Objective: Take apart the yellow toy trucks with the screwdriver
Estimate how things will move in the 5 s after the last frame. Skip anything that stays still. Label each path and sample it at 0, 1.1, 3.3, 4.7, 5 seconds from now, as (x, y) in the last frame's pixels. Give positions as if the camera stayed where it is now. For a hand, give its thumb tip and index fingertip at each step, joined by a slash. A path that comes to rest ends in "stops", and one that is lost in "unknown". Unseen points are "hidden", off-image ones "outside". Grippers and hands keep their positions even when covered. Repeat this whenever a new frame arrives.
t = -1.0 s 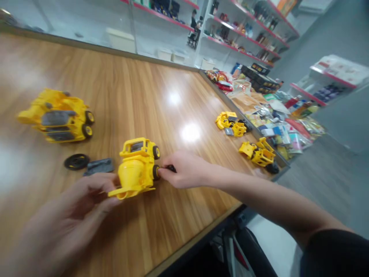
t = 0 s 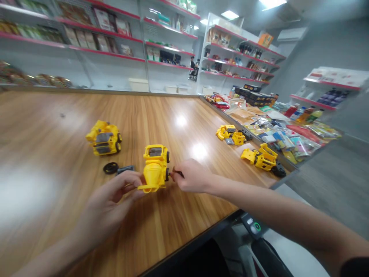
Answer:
left hand: (142, 191)/(141, 189) (139, 187)/(134, 174) unknown
right hand: (173, 177)/(177, 182) (221, 182)/(213, 179) (329, 207)/(324, 201) (328, 205)/(322, 199) (328, 205)/(322, 199)

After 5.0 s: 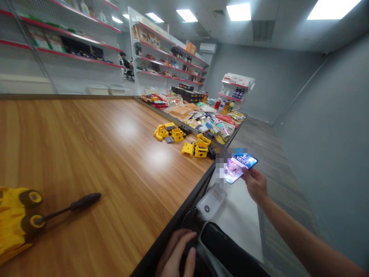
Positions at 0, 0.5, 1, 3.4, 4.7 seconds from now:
yellow toy cement mixer truck: (16, 221) (16, 221) (16, 221) (16, 221) (5, 242)
black screwdriver: (78, 204) (78, 204) (78, 204) (71, 207) (73, 219)
smartphone: (240, 167) (235, 176) (228, 188) hidden hidden

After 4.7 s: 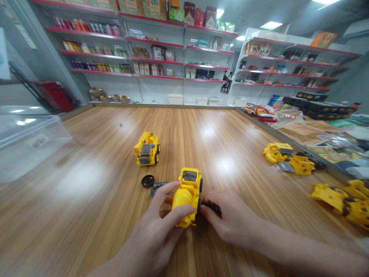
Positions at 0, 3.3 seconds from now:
right hand: (205, 209)/(205, 215) outside

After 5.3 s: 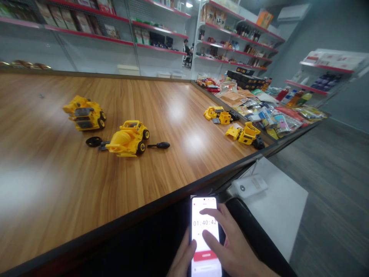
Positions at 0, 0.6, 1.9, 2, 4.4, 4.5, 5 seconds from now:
smartphone: (205, 237) (204, 237) (204, 237) (204, 237) hidden (212, 226) (216, 228)
white power bank with cable: (249, 186) (249, 186) (249, 186) (249, 186) (279, 200) stops
right hand: (209, 233)/(203, 212) (213, 236)/(220, 196) (215, 232)/(217, 197) (215, 232)/(217, 197) (278, 190)/(261, 197) (281, 193)/(264, 196) (296, 211)/(285, 202)

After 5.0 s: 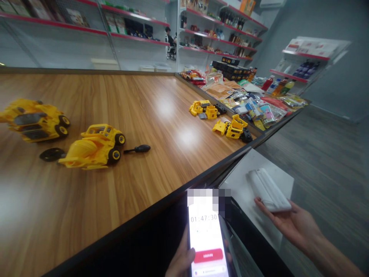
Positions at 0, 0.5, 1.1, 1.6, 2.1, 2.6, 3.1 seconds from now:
smartphone: (206, 233) (209, 234) (255, 234) (237, 212) (240, 206) (241, 205) (233, 211)
white power bank with cable: (269, 190) (262, 184) stops
left hand: (193, 249)/(198, 220) (195, 245)/(198, 219) (222, 199)/(256, 208) (219, 216)/(220, 184) (208, 219)/(231, 182) (203, 232)/(228, 184) (203, 196)/(222, 189)
right hand: (284, 200)/(273, 191) (269, 208)/(271, 209) (272, 202)/(273, 205) (267, 210)/(267, 223) unknown

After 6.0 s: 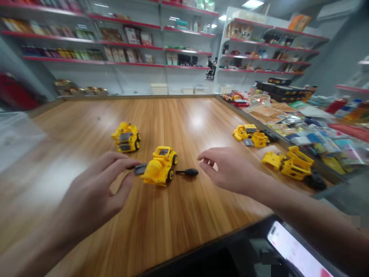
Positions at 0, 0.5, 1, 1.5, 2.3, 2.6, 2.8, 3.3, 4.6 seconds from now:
yellow toy cement mixer truck: (160, 167) (160, 169) (153, 181) (149, 184) (148, 186) stops
black screwdriver: (188, 172) (184, 168) (183, 170) (183, 174) (183, 175) (176, 173) (176, 172) (175, 172) (183, 174)
right hand: (203, 165)/(203, 166) (186, 169)/(186, 172) (180, 172)/(183, 178) (177, 174)/(180, 181) (177, 175)/(181, 183) (177, 175)/(179, 181) (177, 175)/(179, 180) (177, 173)/(178, 179) (176, 175)/(180, 182)

